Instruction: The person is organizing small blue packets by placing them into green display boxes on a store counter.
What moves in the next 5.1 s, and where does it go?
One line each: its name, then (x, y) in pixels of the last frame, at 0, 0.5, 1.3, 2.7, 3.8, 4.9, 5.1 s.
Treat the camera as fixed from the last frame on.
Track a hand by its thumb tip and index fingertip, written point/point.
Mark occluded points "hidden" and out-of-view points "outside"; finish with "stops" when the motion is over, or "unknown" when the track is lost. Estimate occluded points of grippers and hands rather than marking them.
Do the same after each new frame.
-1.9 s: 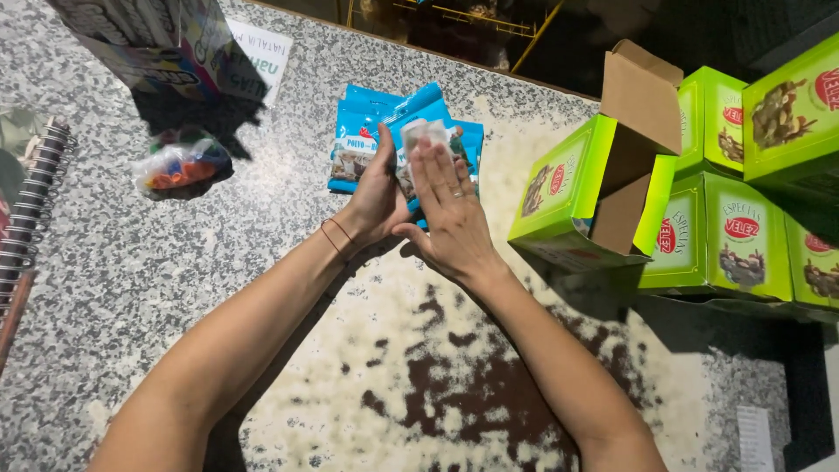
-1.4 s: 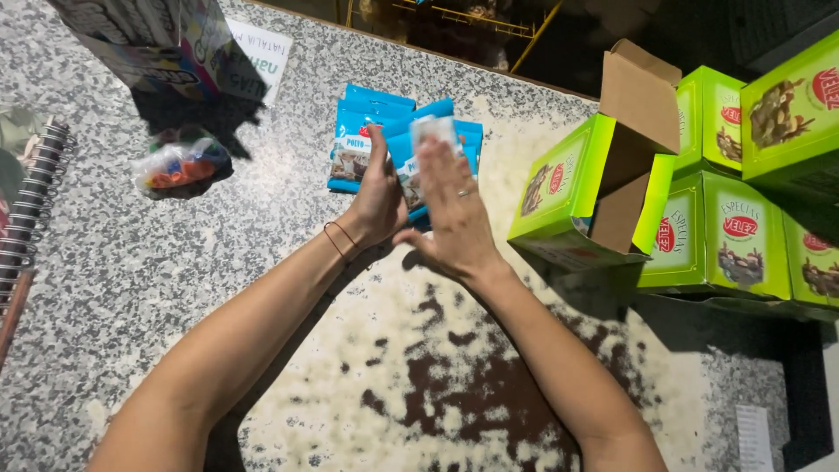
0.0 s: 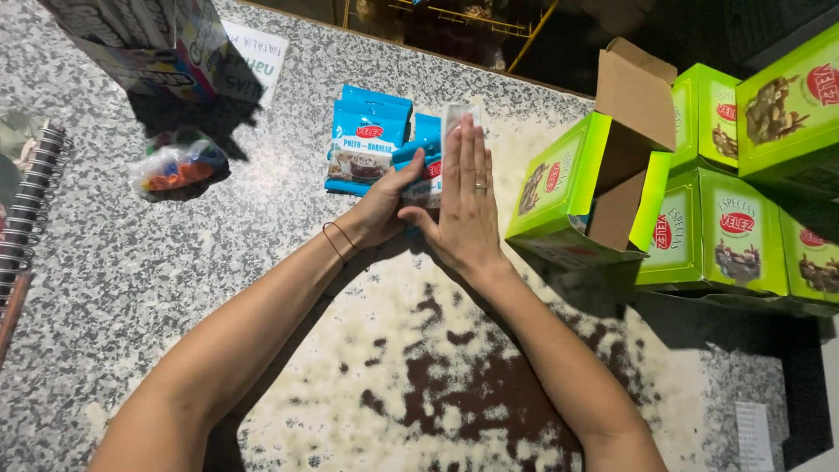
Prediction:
white cleaning wipe: (458, 122) (567, 158) (619, 159) (453, 165) (449, 145) (431, 146) (413, 159)
blue baking powder packet: (425, 173) (500, 158) (603, 187) hidden hidden hidden hidden
blue baking powder packet: (427, 128) (427, 128) (427, 128) (450, 158) (407, 149) (402, 144) (418, 140)
left hand: (422, 146)/(447, 158) (401, 141)/(441, 128) (397, 134)/(452, 131) (412, 151)/(433, 140) (397, 138)/(423, 138) (395, 122)/(435, 136) (389, 133)/(432, 146)
right hand: (395, 214)/(450, 134) (514, 139)/(543, 131) (599, 185)/(609, 154) (441, 214)/(452, 172) (463, 178)/(465, 137) (446, 194)/(417, 161) (382, 239)/(388, 173)

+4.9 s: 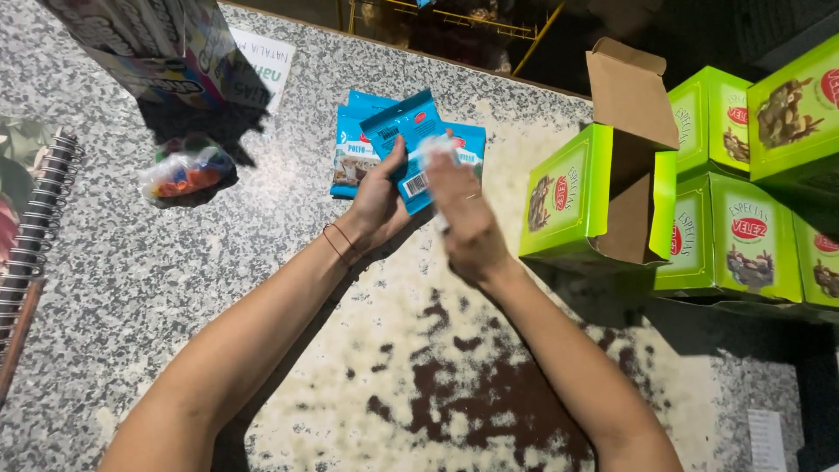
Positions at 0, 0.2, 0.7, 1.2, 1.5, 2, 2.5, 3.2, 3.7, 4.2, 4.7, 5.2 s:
white cleaning wipe: (438, 152) (420, 164) (456, 140) (442, 145) (444, 145) (460, 136) (447, 168) (477, 195) (402, 190) (450, 149) (410, 170) (459, 137)
blue baking powder packet: (409, 149) (424, 145) (423, 163) (430, 169) (430, 171) (440, 170) (423, 162) (422, 146) (411, 141) (404, 143) (424, 141) (430, 159)
left hand: (402, 128)/(442, 141) (395, 138)/(439, 151) (404, 130)/(444, 136) (398, 137)/(436, 144) (396, 135)/(446, 141) (403, 140)/(447, 155) (369, 132)/(432, 117) (426, 157)/(447, 160) (400, 129)/(440, 145) (399, 135)/(430, 138) (390, 129)/(449, 152) (407, 121)/(427, 138)
right hand: (453, 199)/(424, 167) (389, 244)/(395, 179) (448, 183)/(448, 142) (399, 235)/(413, 162) (396, 250)/(417, 159) (403, 228)/(434, 146) (404, 215)/(443, 155) (464, 173)/(468, 167) (413, 227)/(383, 211) (461, 191)/(430, 158) (402, 222)/(391, 182) (401, 231)/(453, 141)

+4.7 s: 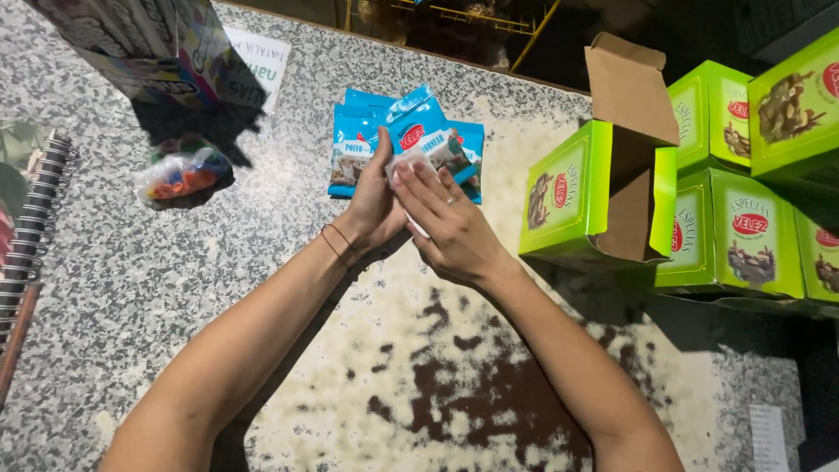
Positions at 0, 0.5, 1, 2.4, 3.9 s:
white cleaning wipe: (409, 168) (458, 135) (429, 149) (739, 162) (666, 85)
blue baking powder packet: (422, 139) (429, 156) (460, 164) (690, 165) hidden
left hand: (388, 127)/(448, 150) (405, 118)/(425, 136) (395, 142)/(446, 148) (406, 153)/(433, 125) (407, 154)/(431, 130)
right hand: (401, 221)/(389, 181) (400, 230)/(452, 138) (389, 255)/(408, 161) (714, 163)/(733, 111) (657, 139)/(639, 108)

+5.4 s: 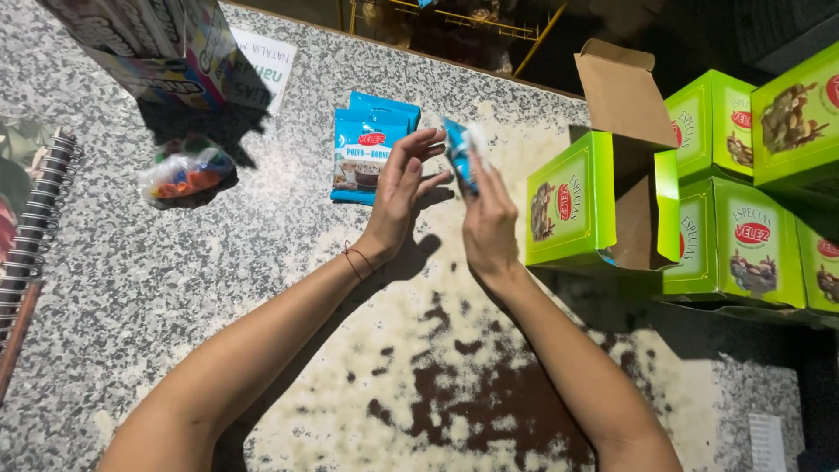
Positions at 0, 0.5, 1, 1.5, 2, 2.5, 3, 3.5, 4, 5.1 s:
white cleaning wipe: (476, 144) (480, 212) (485, 148) (410, 182) (448, 149) (421, 171) (452, 140) (418, 174) (452, 141) (475, 160)
blue baking powder packet: (460, 157) (440, 170) (417, 157) (413, 148) (408, 155) (443, 161) (436, 170) (447, 171) (439, 190) (423, 168)
left hand: (419, 157)/(436, 126) (448, 175)/(455, 157) (425, 144)/(444, 137) (410, 118)/(454, 152) (408, 135)/(440, 141) (405, 146)/(452, 173) (402, 131)/(458, 140) (406, 130)/(458, 160) (392, 134)/(458, 148) (406, 134)/(440, 132)
right hand: (472, 186)/(467, 150) (482, 185)/(465, 182) (486, 175)/(512, 132) (425, 221)/(393, 198) (467, 190)/(443, 151) (412, 228)/(400, 188) (415, 233)/(442, 148) (428, 209)/(414, 178) (415, 232)/(445, 145) (488, 179)/(490, 141)

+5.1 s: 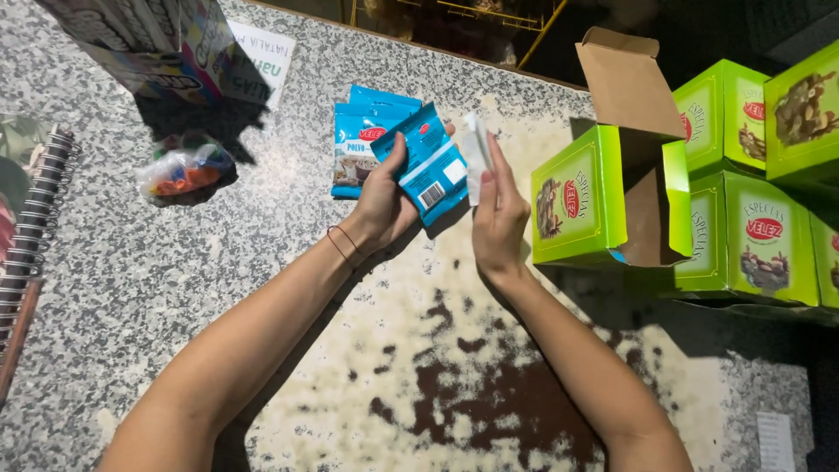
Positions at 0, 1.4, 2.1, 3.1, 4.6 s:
white cleaning wipe: (476, 155) (398, 195) (447, 161) (447, 153) (490, 154)
blue baking powder packet: (423, 164) (417, 143) (414, 151) (435, 167) (449, 172)
left hand: (406, 129)/(441, 127) (387, 126)/(441, 133) (403, 126)/(446, 137) (401, 118)/(408, 128) (421, 135)/(437, 131)
right hand: (489, 174)/(491, 135) (417, 222)/(389, 206) (468, 184)/(454, 150) (411, 225)/(456, 139) (458, 181)/(466, 161)

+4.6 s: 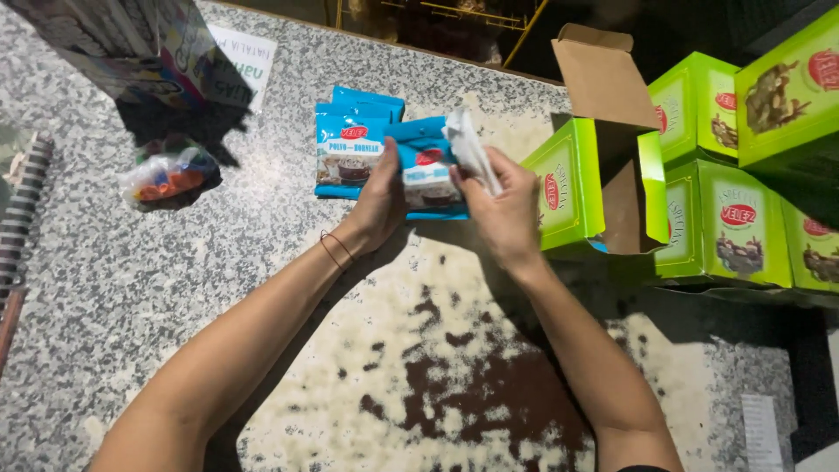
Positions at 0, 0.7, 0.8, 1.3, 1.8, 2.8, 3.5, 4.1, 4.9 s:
white cleaning wipe: (469, 148) (605, 153) (598, 152) (571, 132) (495, 133) (438, 151) (401, 167) (431, 147) (432, 134)
blue baking powder packet: (430, 168) (607, 233) (591, 221) hidden hidden hidden hidden hidden hidden
blue baking powder packet: (350, 151) (350, 151) (350, 151) (350, 151) (350, 151) (378, 149) (419, 133) (399, 129) (417, 140)
open green display box: (593, 189) (588, 191) (582, 188) (547, 178) (562, 168) stops
left hand: (400, 131)/(418, 128) (376, 131)/(433, 134) (375, 131)/(433, 134) (374, 129)/(432, 133) (434, 170)/(431, 144) (388, 182)/(375, 137) (402, 115)/(442, 140) (377, 116)/(419, 118) (379, 128)/(413, 136)
right hand: (440, 176)/(446, 156) (600, 190)/(596, 155) (580, 172)/(579, 142) (564, 163)/(555, 134) (502, 157)/(493, 128) (458, 193)/(437, 147) (412, 202)/(393, 179) (446, 184)/(425, 149) (396, 212)/(424, 137)

